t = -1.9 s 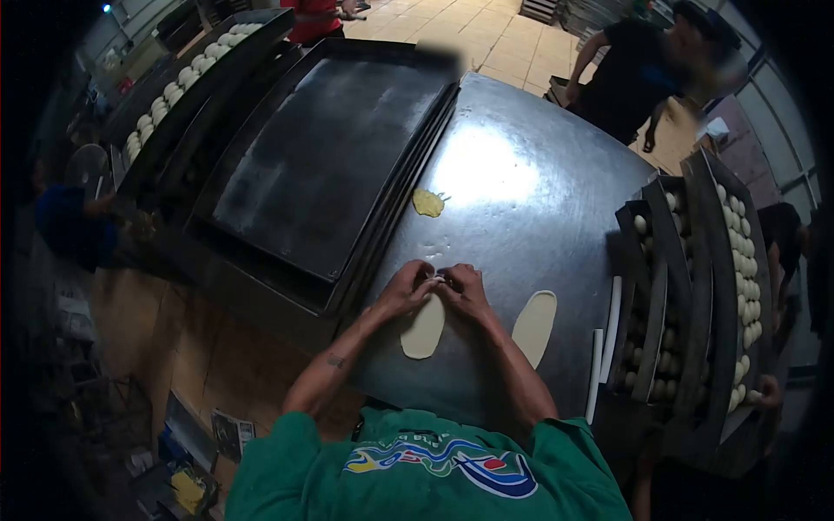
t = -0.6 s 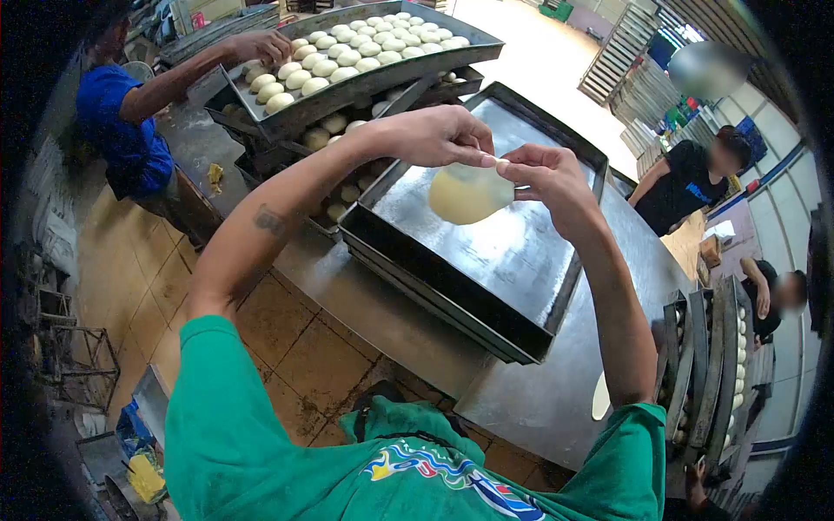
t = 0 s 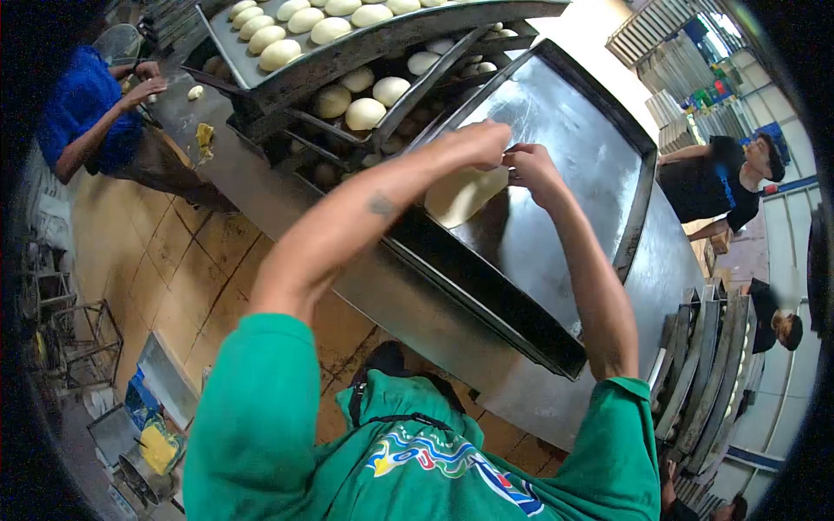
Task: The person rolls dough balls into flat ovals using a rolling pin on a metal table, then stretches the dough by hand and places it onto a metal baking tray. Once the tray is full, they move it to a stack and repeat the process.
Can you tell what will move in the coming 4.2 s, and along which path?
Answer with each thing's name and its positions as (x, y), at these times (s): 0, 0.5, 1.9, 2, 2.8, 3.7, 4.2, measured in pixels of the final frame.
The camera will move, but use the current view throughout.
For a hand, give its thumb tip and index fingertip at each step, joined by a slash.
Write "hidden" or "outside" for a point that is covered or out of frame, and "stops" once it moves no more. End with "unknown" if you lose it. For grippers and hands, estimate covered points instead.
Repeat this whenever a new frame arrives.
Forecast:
flat oval dough piece: (614, 381) (614, 381) (611, 383) (610, 385) (672, 425) (595, 258) (509, 232)
left hand: (493, 157)/(487, 150) (497, 139)/(487, 139) (631, 358)/(634, 348) (633, 361)/(635, 352) (683, 422)/(680, 415) (615, 235)/(596, 216) (537, 190)/(533, 182)
right hand: (504, 156)/(498, 157) (503, 141)/(500, 155) (631, 360)/(637, 351) (632, 362)/(635, 353) (693, 422)/(689, 417) (626, 238)/(615, 238) (550, 202)/(550, 198)

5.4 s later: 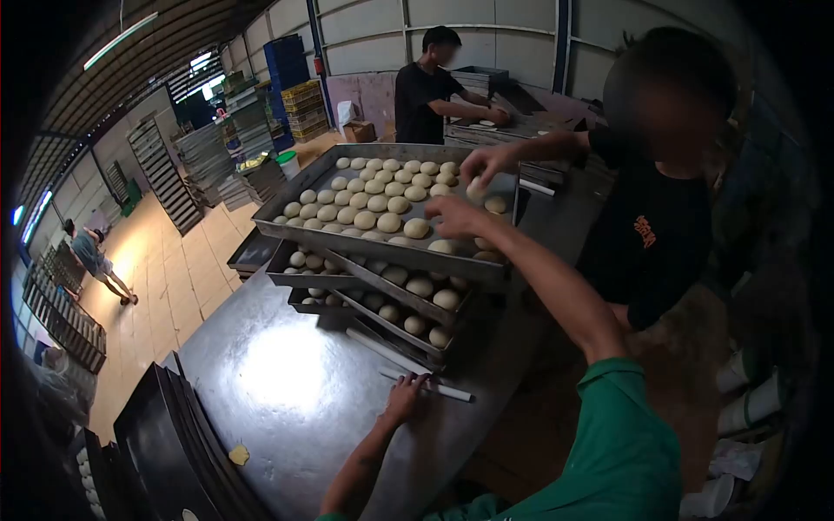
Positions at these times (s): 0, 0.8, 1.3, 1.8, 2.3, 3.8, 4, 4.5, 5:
white rolling pin: (427, 384) outside (351, 508) (351, 508) (313, 497) (312, 486) (344, 511) (370, 475) (431, 418)
left hand: (422, 398)/(426, 379) outside (329, 508)/(326, 512) (326, 512)/(311, 512) (299, 507)/(284, 504) (274, 490)/(256, 488) outside (394, 496)/(386, 491) (439, 452)/(428, 436)
right hand: (439, 225)/(432, 215) (309, 286)/(303, 266) (321, 499)/(297, 466) (336, 485)/(311, 448) (313, 472)/(305, 460) (296, 446)/(294, 423) (354, 492)/(342, 472) (341, 399)/(327, 364) (456, 216)/(458, 201)

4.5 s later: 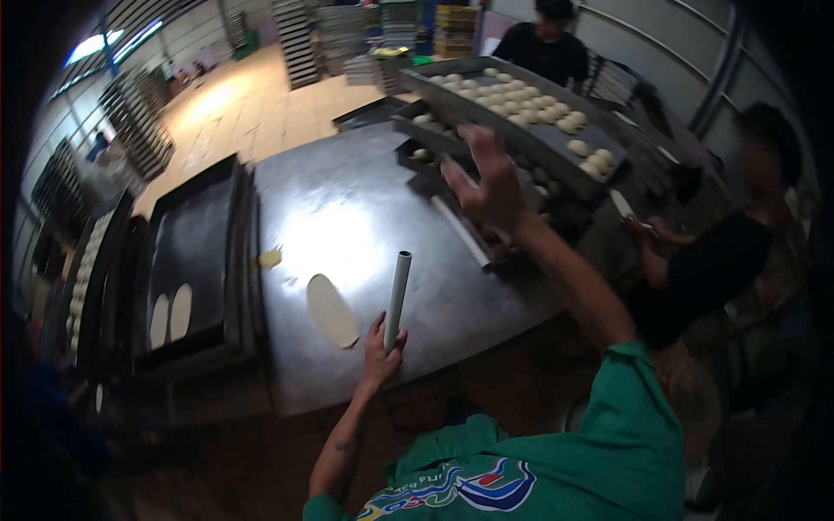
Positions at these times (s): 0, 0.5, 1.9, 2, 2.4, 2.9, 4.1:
pale dough piece: hidden (577, 146) (408, 285) stops
white rolling pin: (396, 302) (470, 292) (427, 299) (427, 299) (419, 292) (396, 255) (402, 268)
left hand: (403, 335)/(397, 329) (460, 327)/(458, 308) (400, 282)/(386, 289) (402, 285)/(383, 290) (404, 311)/(394, 302) (360, 236)/(348, 230) (357, 237)/(351, 233)
right hand: (449, 173)/(461, 135) (573, 142)/(579, 135) (409, 282)/(413, 237) (410, 286)/(413, 238) (441, 289)/(437, 275) (407, 218)/(411, 208) (414, 220)/(424, 211)

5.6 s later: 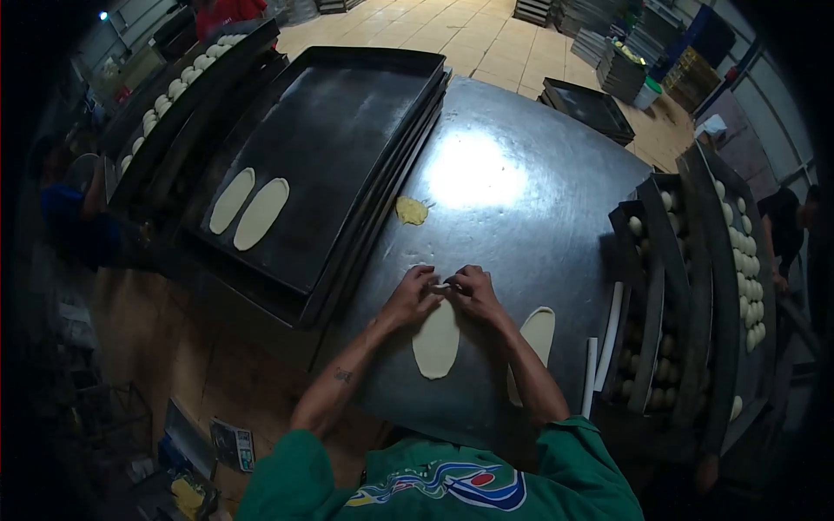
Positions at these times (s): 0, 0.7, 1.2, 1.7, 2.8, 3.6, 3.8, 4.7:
pale dough piece: (437, 337) (308, 350) (241, 206) (313, 235) (308, 229) stops
pale dough piece: (533, 349) (533, 349) (533, 349) (533, 349) (528, 363) (546, 403) (410, 357) (240, 122)
left hand: (441, 293)/(437, 281) (263, 338)/(276, 323) (229, 195)/(243, 185) (319, 193)/(323, 188) (541, 323)/(541, 309) (547, 398)/(541, 388) (409, 331)/(409, 320) (238, 98)/(246, 97)
right hand: (448, 292)/(448, 279) (305, 340)/(314, 322) (228, 192)/(246, 190) (316, 191)/(328, 195) (552, 322)/(555, 308) (576, 395)/(566, 389) (430, 350)/(433, 322) (238, 94)/(245, 95)

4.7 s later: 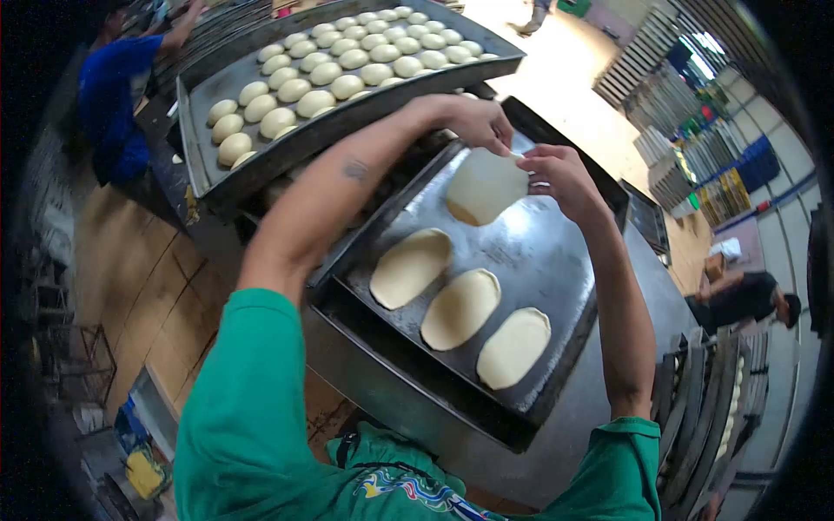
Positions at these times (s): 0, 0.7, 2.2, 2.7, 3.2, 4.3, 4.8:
pale dough piece: (485, 186) (462, 202) stops
pale dough piece: hidden hidden hidden hidden (727, 485) (674, 484) (596, 453)
white rolling pin: (614, 470) (614, 470) (614, 470) (614, 470) (614, 470) (556, 477) (581, 477)
dark metal baking tray: (476, 267) (476, 267) (513, 269) (530, 256) stops
left hand: (504, 159)/(499, 156) (486, 158)/(476, 158) (366, 294)/(334, 270) (418, 386)/(392, 370) (590, 493)/(603, 481) (556, 487)/(561, 478) (602, 456)/(588, 450)
right hand: (521, 163)/(518, 164) (503, 176)/(508, 184) (534, 401)/(542, 378) (563, 430)/(574, 400) (712, 497)/(723, 483) (668, 494)/(680, 480) (602, 459)/(620, 432)

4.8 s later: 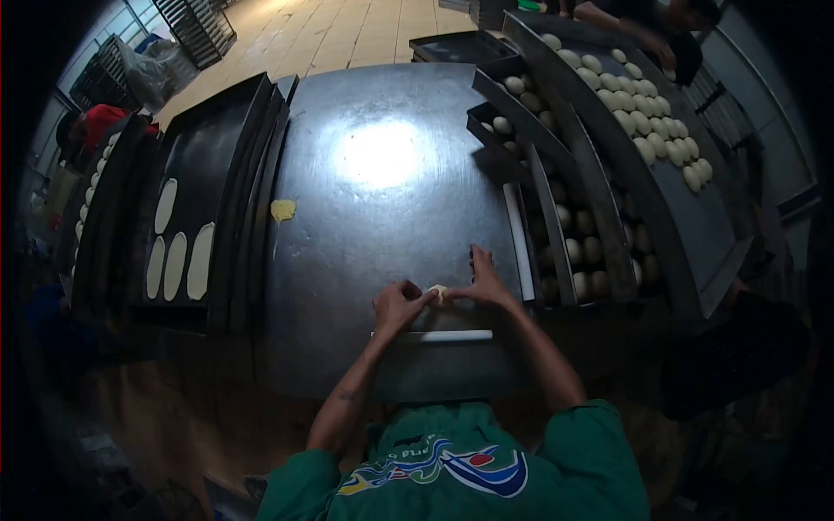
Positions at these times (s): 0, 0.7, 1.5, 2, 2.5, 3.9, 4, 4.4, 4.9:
pale dough piece: hidden hidden hidden hidden hidden (670, 218) (674, 221) (695, 178) (334, 313)
white rolling pin: (433, 336) (431, 308) (437, 329) (440, 262) (430, 313) (346, 354) (344, 356) (318, 377) (346, 345)
left hand: (435, 294)/(418, 297) (402, 318)/(396, 305) (407, 337)/(401, 309) (407, 226)/(396, 208) (402, 309)/(397, 284) (351, 390)/(341, 387) (346, 390)/(336, 386) (303, 396)/(294, 387) (331, 351)/(325, 337)
right hand: (442, 298)/(467, 248) (464, 313)/(468, 296) (464, 317)/(480, 292) (477, 233)/(488, 223) (461, 302)/(481, 284) (665, 242)/(658, 217) (670, 241)/(665, 221) (683, 197)/(693, 145) (334, 324)/(331, 287)

